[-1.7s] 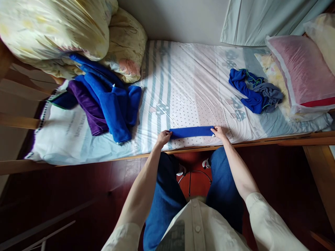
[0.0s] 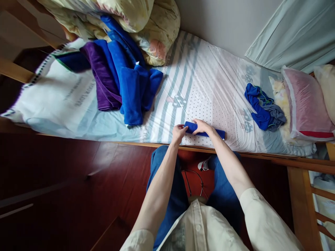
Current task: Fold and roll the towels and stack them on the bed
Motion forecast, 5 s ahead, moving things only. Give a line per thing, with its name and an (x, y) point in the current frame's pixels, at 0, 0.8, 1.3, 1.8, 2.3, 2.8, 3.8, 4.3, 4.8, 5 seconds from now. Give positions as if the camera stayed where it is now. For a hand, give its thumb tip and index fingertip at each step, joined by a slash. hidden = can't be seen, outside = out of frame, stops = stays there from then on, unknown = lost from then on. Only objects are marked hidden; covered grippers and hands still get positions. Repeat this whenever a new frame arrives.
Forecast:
blue towel: (205, 130) (176, 114) (78, 84) (89, 95) (88, 93) (123, 104) stops
right hand: (193, 134)/(190, 121) (160, 107)/(168, 105) (22, 71)/(52, 69) (51, 89)/(69, 82) (54, 89)/(72, 83) (75, 101)/(95, 71) (247, 138)/(248, 134) (252, 131)/(253, 128) (252, 126)/(252, 122) (257, 122)/(255, 120)

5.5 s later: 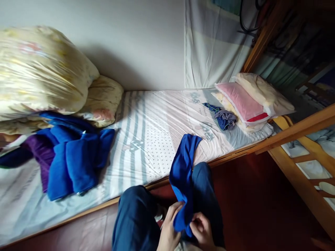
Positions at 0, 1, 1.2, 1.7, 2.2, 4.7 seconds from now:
blue towel: (182, 178) (183, 196) (183, 197) (192, 247) (220, 227) (151, 225)
left hand: (181, 217)/(183, 202) (192, 235)/(196, 236) (199, 234)/(201, 237) outside (169, 220)/(177, 213) unknown
right hand: (190, 221)/(190, 216) (204, 238)/(191, 236) (201, 244)/(192, 248) unknown

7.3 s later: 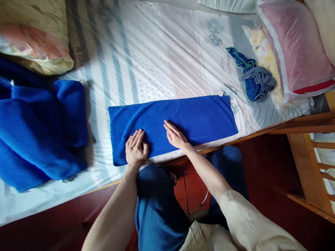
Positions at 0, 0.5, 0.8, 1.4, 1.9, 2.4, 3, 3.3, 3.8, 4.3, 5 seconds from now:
blue towel: (174, 127) (173, 126) (172, 126) (176, 126) (181, 124) (182, 124) (184, 124) (184, 124) (183, 125) (176, 127) (171, 129)
left hand: (146, 142)/(144, 130) (145, 142)/(144, 131) (144, 142)/(144, 131) (146, 142)/(144, 129) (142, 141)/(139, 129) (129, 144)/(119, 133) (175, 125)/(176, 116) (139, 120)/(132, 110) (166, 128)/(160, 118) (178, 130)/(173, 120) (179, 129)/(174, 120)
right hand: (167, 132)/(161, 122) (212, 121)/(210, 113) (229, 119)/(227, 113) (207, 125)/(210, 116) (199, 132)/(199, 122) (198, 133)/(198, 123) (198, 133)/(198, 123) (198, 133)/(199, 123) (197, 134)/(198, 123) (198, 134)/(198, 124) (185, 129)/(184, 120)

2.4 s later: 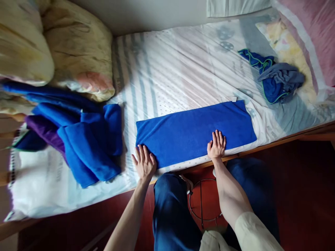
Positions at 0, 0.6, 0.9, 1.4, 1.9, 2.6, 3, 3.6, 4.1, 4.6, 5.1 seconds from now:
blue towel: (195, 133) (198, 133) (198, 132) (197, 134) (190, 136) (185, 138) (184, 139) (183, 139) (184, 137) (183, 138) (188, 137)
left hand: (151, 153)/(144, 143) (189, 135)/(190, 125) (159, 131)/(154, 122) (181, 137)/(176, 128) (192, 139)/(188, 129) stops
right hand: (212, 141)/(212, 131) (211, 142)/(212, 132) (211, 142)/(212, 131) (211, 142)/(211, 132) (211, 142)/(212, 132) (198, 138)/(197, 129) (212, 121)/(211, 112) (235, 108)/(239, 100) (235, 107)/(240, 100) (235, 107)/(239, 100) (226, 112)/(230, 102)

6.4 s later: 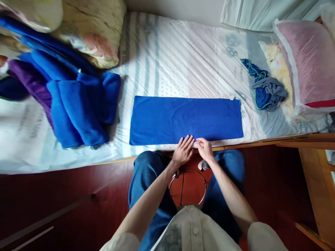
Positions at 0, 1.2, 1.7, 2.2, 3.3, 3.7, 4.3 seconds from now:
blue towel: (187, 121) (184, 120) (183, 118) (186, 120) (192, 174) (198, 200) (185, 117)
left hand: (191, 149)/(195, 140) (193, 99)/(195, 97) (194, 98)/(195, 96) (186, 87)/(185, 87) (92, 158)/(70, 123) (79, 205)/(62, 173) (123, 67)/(105, 63)
right hand: (197, 140)/(195, 139) (193, 142)/(192, 142) (193, 142)/(191, 141) (198, 146)/(196, 148) (274, 166)/(269, 146) (294, 198)/(283, 170) (240, 85)/(241, 84)

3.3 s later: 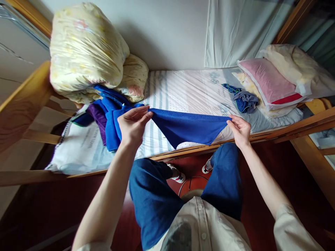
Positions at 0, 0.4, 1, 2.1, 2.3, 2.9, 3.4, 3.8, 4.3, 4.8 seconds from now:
blue towel: (189, 127) (191, 131) (186, 114) (189, 125) (189, 125) (189, 126) (189, 129) stops
left hand: (157, 113)/(148, 108) (155, 124)/(148, 119) (158, 93)/(150, 93) (175, 142)/(171, 140) (174, 142)/(171, 140) (174, 145)/(171, 143) (175, 147)/(172, 146) (176, 129)/(171, 132) (172, 116)/(170, 117) (171, 113)/(169, 115)
right hand: (226, 120)/(227, 116) (232, 127)/(233, 123) (210, 93)/(213, 94) (206, 139)/(210, 136) (205, 140)/(210, 136) (205, 142)/(210, 137) (204, 141)/(210, 137) (202, 129)/(208, 128) (198, 115)/(201, 116) (199, 110)/(201, 114)

